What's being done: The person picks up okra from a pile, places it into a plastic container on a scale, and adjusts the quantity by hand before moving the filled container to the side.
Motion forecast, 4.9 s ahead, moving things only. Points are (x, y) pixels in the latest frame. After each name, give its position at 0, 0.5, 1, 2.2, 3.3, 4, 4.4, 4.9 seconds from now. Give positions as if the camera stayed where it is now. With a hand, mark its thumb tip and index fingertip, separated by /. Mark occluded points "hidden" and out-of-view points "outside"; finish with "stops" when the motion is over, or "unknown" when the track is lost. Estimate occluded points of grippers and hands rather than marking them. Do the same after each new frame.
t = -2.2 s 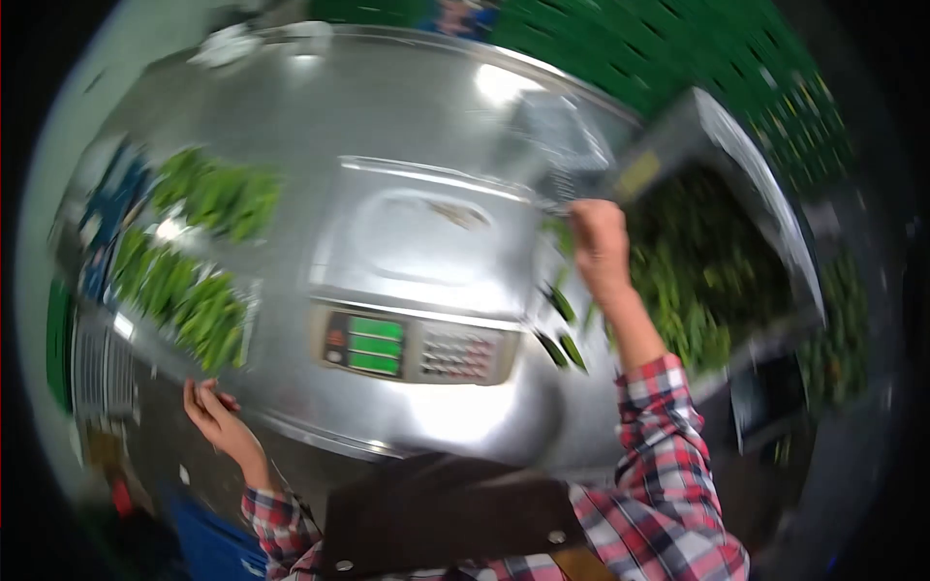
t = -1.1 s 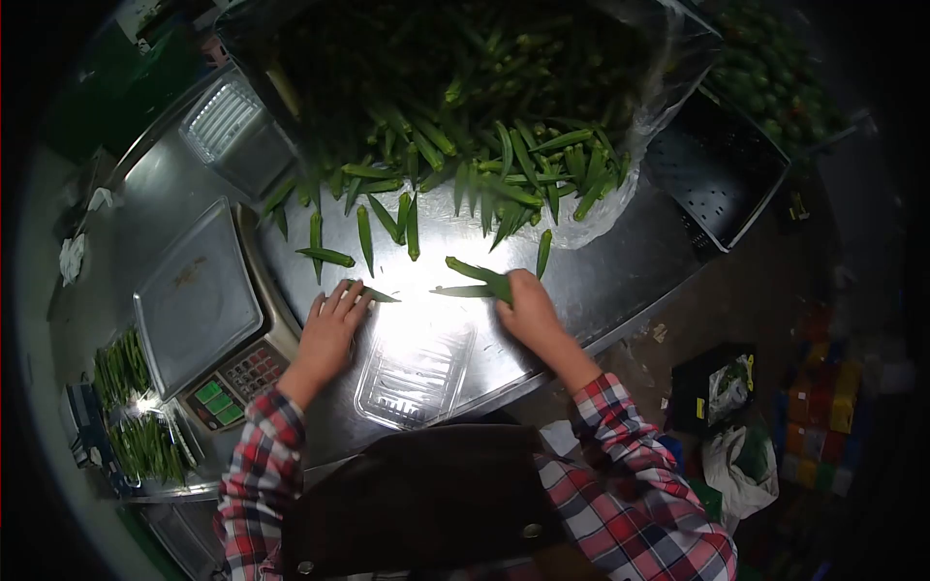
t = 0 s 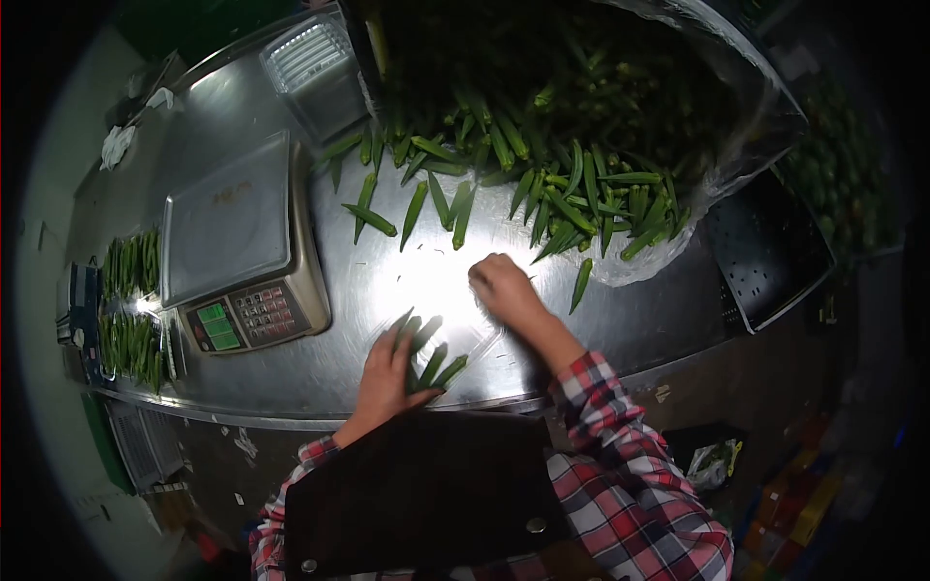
handful of okra pods: (433, 369) (435, 344) (456, 371) (439, 378) (439, 378) hidden hidden hidden
small bunch of okra pods: (453, 208) (453, 208) (453, 208) (460, 207) (438, 332) (433, 333) hidden hidden
left hand: (432, 387)/(409, 336) (444, 362)/(437, 322) (440, 389)/(460, 371) (381, 241)/(358, 198) (382, 360)/(366, 326) (406, 371)/(396, 336) (365, 373)/(352, 340) (356, 367)/(345, 338)
right hand: (468, 292)/(468, 284) (528, 285)/(530, 281) (560, 309)/(561, 302) (470, 213)/(491, 201) (462, 346)/(447, 306) (435, 249)/(419, 231) (359, 170)/(367, 159) (342, 171)/(355, 128)

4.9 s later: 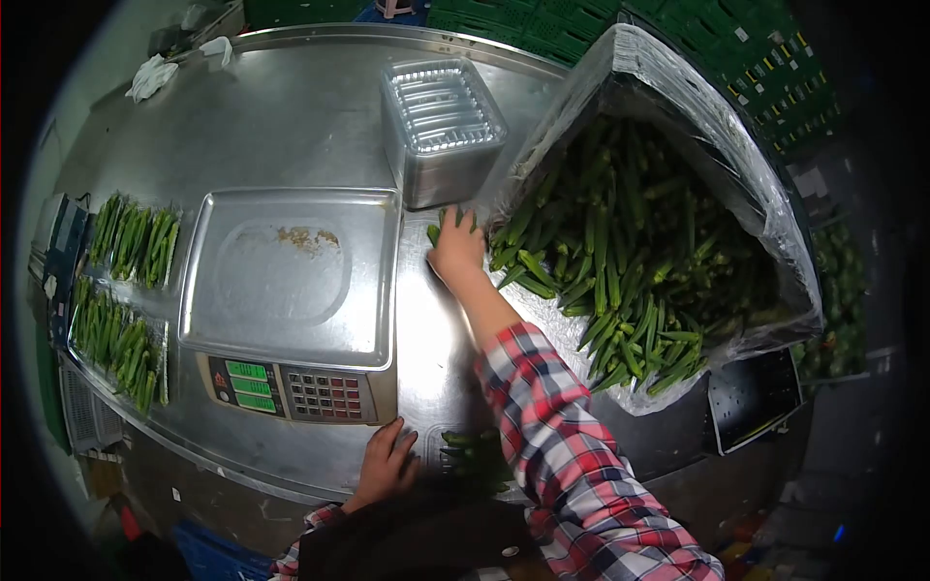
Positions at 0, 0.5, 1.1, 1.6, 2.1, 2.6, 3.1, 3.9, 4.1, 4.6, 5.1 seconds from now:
clear plastic tray: (474, 458) (474, 458) (474, 458) (486, 454) (363, 321) (339, 313) stops
single okra pod: hidden hidden hidden hidden hidden hidden hidden (464, 398) (467, 421) (455, 453) (455, 453)
handful of okra pods: (443, 228) (447, 268) (497, 450) (493, 436) hidden hidden hidden hidden hidden hidden hidden
left hand: (415, 462)/(413, 436) (411, 459)/(408, 434) (461, 488)/(464, 457) (430, 468)/(418, 433) (286, 371)/(269, 337) (317, 481)/(310, 465) (280, 415)/(285, 395) (287, 434)/(309, 427) (299, 440)/(320, 435) (293, 443)/(312, 441) (252, 390)/(278, 389)
right hand: (432, 252)/(458, 209) (455, 294)/(461, 243) (490, 490)/(484, 457) (541, 456)/(542, 446) (446, 316)/(445, 307) (480, 303)/(474, 292) (469, 314)/(468, 300) (455, 393)/(462, 377) (461, 427)/(468, 414) (464, 339)/(466, 323) (425, 335)/(419, 332)

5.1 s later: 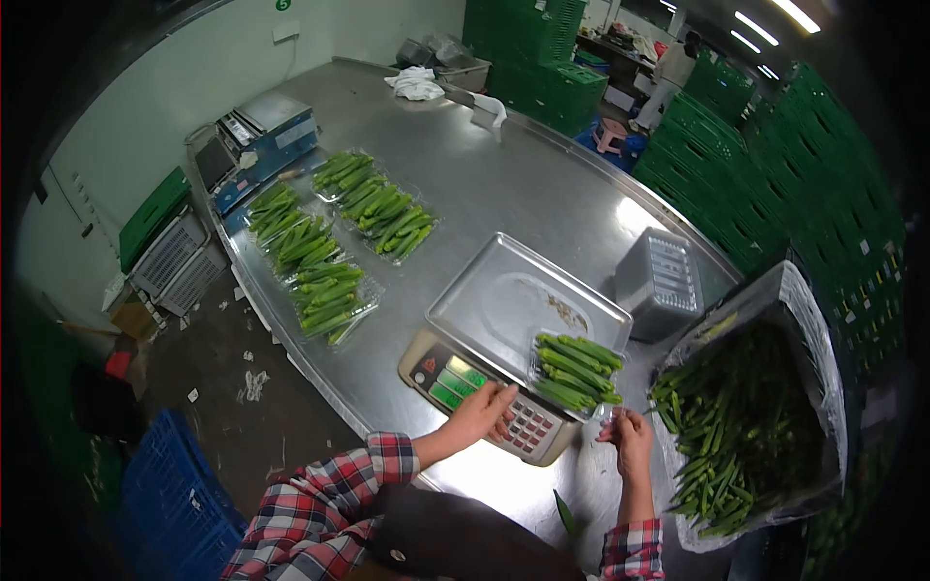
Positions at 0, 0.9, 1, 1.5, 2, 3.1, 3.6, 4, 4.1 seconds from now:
clear plastic tray: (575, 375) (422, 253) (431, 259) (438, 264) (442, 260) hidden hidden hidden hidden
clear plastic tray: hidden hidden hidden (666, 262) (666, 254) (656, 533) stops
single okra pod: (565, 513) (565, 513) (565, 513) (565, 513) (565, 513) (552, 506) (544, 521) (668, 494) (671, 500)
left hand: (512, 386)/(507, 398) (396, 263)/(406, 267) (405, 272)/(411, 277) (432, 298)/(430, 282) (441, 284)/(431, 274) (588, 495)/(599, 482) (540, 526)/(553, 517) (689, 485)/(681, 484) (698, 484)/(687, 485)
right hand: (621, 412)/(612, 410) (600, 310)/(592, 306) (614, 307)/(606, 304) (652, 281)/(659, 270) (658, 284)/(665, 286) (543, 531)/(551, 530) (711, 529)/(713, 531) (721, 513)/(740, 517) (718, 511)/(741, 515)

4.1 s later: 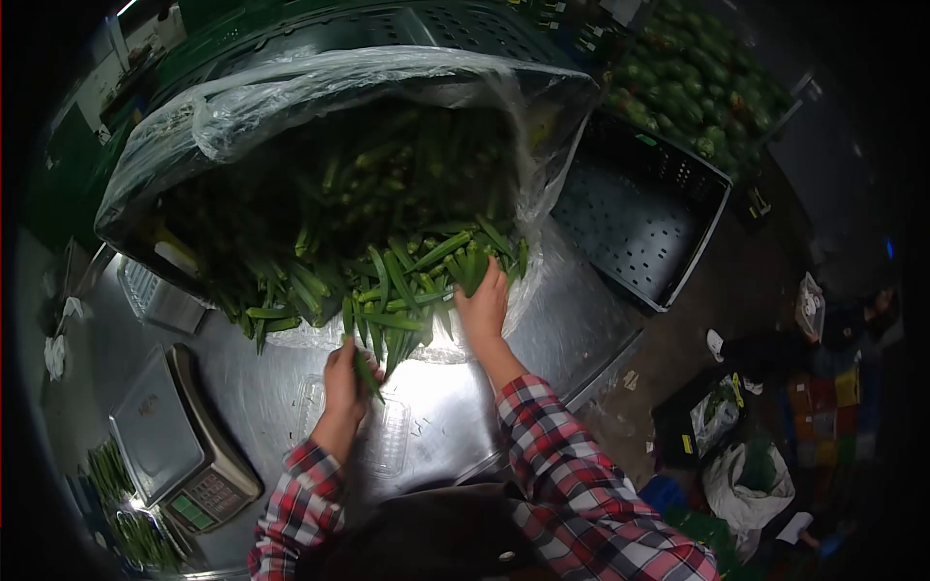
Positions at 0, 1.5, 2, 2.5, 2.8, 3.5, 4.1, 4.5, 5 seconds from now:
handful of okra pods: (472, 270) (383, 451) stops
single okra pod: hidden hidden (427, 310) (427, 383) stops
single okra pod: hidden hidden hidden (455, 313) (512, 323) (488, 376) stops
large handful of okra pods: hidden hidden hidden hidden hidden hidden (408, 314) (433, 319) (414, 382)
left hand: (349, 341)/(355, 348) (313, 465)/(289, 442) (400, 479)/(371, 439) (399, 480)/(371, 440) (398, 479)/(371, 439) (392, 481)/(374, 446) (375, 490)/(355, 448) (376, 491)/(341, 446) (325, 472)/(286, 439)
right hand: (457, 288)/(493, 254) (377, 406)/(367, 378) (449, 293)/(451, 286) (459, 332)/(466, 328) (518, 347)/(528, 328) (453, 296)/(459, 294) (380, 342)/(414, 290) (440, 343)/(447, 297) (418, 417)/(402, 372)

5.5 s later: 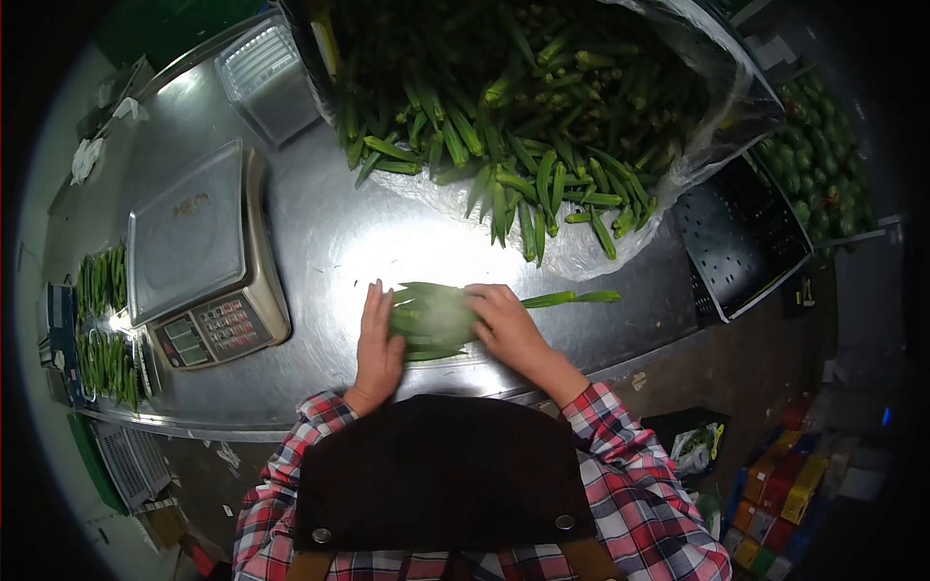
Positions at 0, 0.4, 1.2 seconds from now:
left hand: (403, 333)/(389, 293) (376, 336)/(360, 305) (379, 339)/(372, 318)
right hand: (470, 334)/(454, 298) (510, 318)/(517, 296) (535, 303)/(541, 282)

